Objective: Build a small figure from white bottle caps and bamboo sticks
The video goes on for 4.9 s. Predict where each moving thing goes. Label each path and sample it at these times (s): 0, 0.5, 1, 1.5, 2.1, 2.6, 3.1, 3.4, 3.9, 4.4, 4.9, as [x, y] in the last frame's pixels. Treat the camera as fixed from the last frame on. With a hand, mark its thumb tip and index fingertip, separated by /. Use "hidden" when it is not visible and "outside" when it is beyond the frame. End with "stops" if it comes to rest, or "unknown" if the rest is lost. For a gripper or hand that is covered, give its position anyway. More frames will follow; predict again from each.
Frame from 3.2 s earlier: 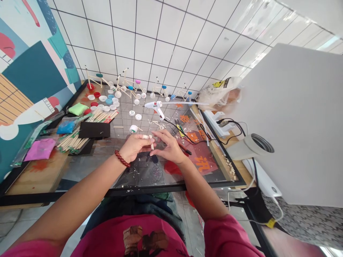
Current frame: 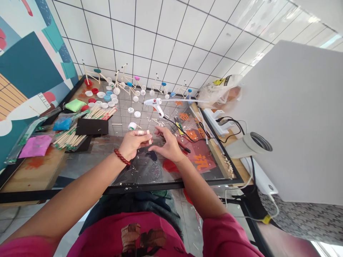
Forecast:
short bamboo stick: [117, 124] [117, 124] [117, 124] [117, 124] [118, 122] [118, 116] [114, 119] [116, 122] [130, 128] [140, 131] [140, 131]
medium bamboo stick: [148, 137] [151, 143] [147, 137] [115, 143] [115, 143] [115, 143] [115, 143] [115, 143] hidden hidden hidden
medium bamboo stick: [150, 138] [152, 144] [149, 138] [120, 146] stops
left hand: [156, 136]/[151, 136] [161, 145]/[155, 144] [151, 135]/[149, 135] [116, 139]/[118, 137] [114, 122]/[116, 124] [117, 117]/[118, 115] [113, 121]/[115, 119] [114, 122]/[116, 124] [132, 126]/[130, 128] [130, 125]/[130, 125] [123, 120]/[127, 118]
right hand: [148, 151]/[153, 127] [155, 137]/[153, 138] [166, 134]/[165, 140] [162, 136]/[163, 141] [160, 137]/[161, 140] [158, 134]/[160, 130] [169, 138]/[168, 133] [153, 127]/[152, 128] [142, 132]/[142, 129] [145, 132]/[141, 132] [145, 134]/[143, 133]

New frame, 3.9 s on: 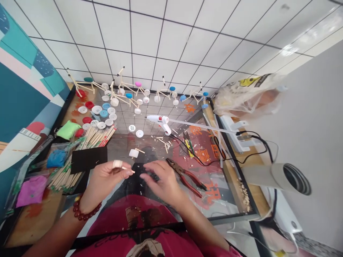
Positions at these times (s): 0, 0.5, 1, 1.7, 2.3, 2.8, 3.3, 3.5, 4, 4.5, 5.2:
short bamboo stick: [129, 170] [142, 163] [142, 161] [143, 160] [138, 161] stops
left hand: [130, 171]/[130, 167] [128, 165]/[129, 161] [120, 157]/[125, 153] [126, 156]/[134, 144] [127, 157]/[135, 145] [129, 159]/[135, 146] [129, 157]/[134, 145] [134, 157]/[132, 143] [133, 156]/[134, 148] stops
right hand: [143, 175]/[143, 169] [147, 165]/[143, 164] [148, 164]/[146, 161] [149, 163]/[147, 163] [145, 164]/[144, 164] [144, 163]/[143, 163] [147, 163]/[145, 160] [149, 159]/[146, 155] [148, 154]/[142, 148] [145, 158]/[142, 147] [145, 155]/[143, 154]

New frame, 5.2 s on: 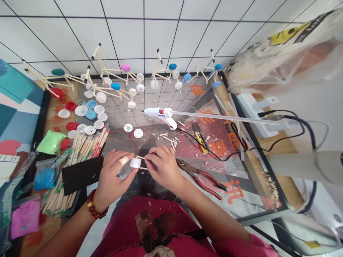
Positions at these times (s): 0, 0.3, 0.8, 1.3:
right hand: [148, 160]/[145, 159] [149, 160]/[145, 159] [149, 159]/[145, 160] [157, 162]/[147, 156]

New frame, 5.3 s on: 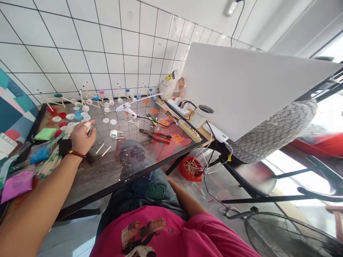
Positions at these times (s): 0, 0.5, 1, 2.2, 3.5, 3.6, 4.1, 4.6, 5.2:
black rectangular card: [66, 147] [66, 147] [66, 147] hidden hidden hidden hidden [44, 150] [44, 150]
long bamboo chopstick: hidden hidden hidden hidden hidden hidden hidden [105, 139] [102, 149]
long bamboo chopstick: hidden hidden hidden hidden hidden hidden hidden [106, 138] [104, 148]
clear and green chopstick wrapper: hidden hidden hidden hidden hidden hidden [69, 137] [106, 145] [101, 156]
left hand: [95, 128]/[95, 121] [89, 125]/[89, 121] [59, 139]/[55, 142] unknown

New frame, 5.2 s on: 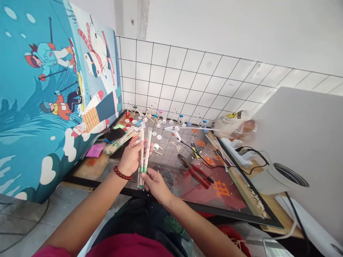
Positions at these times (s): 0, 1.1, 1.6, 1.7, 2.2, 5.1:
long bamboo chopstick: [147, 153] [146, 148] [207, 142] [176, 159] [168, 163] [150, 167]
long bamboo chopstick: [148, 153] [147, 148] [208, 141] [178, 158] [171, 162] [152, 164]
clear and green chopstick wrapper: [144, 158] [145, 154] [122, 136] [117, 131] hidden hidden
left hand: [145, 142]/[147, 142] [151, 148]/[152, 154] [121, 138]/[120, 140] [113, 132]/[108, 135] [166, 165]/[163, 171] unknown
right hand: [141, 172]/[143, 180] [148, 163]/[149, 171] [219, 133]/[212, 142] [195, 143]/[191, 150] [169, 158]/[169, 161] unknown

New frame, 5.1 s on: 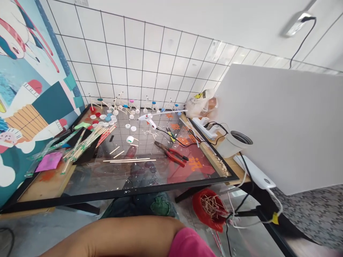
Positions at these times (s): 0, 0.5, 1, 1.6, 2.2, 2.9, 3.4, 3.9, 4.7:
red-handled pliers: [171, 153] [171, 153] [171, 153] [171, 153] [171, 153] [166, 148] [171, 152] [161, 157] [169, 158]
long bamboo chopstick: [129, 161] [129, 161] [129, 161] [129, 167] [127, 173] [126, 157] [123, 159] [131, 168] [140, 179]

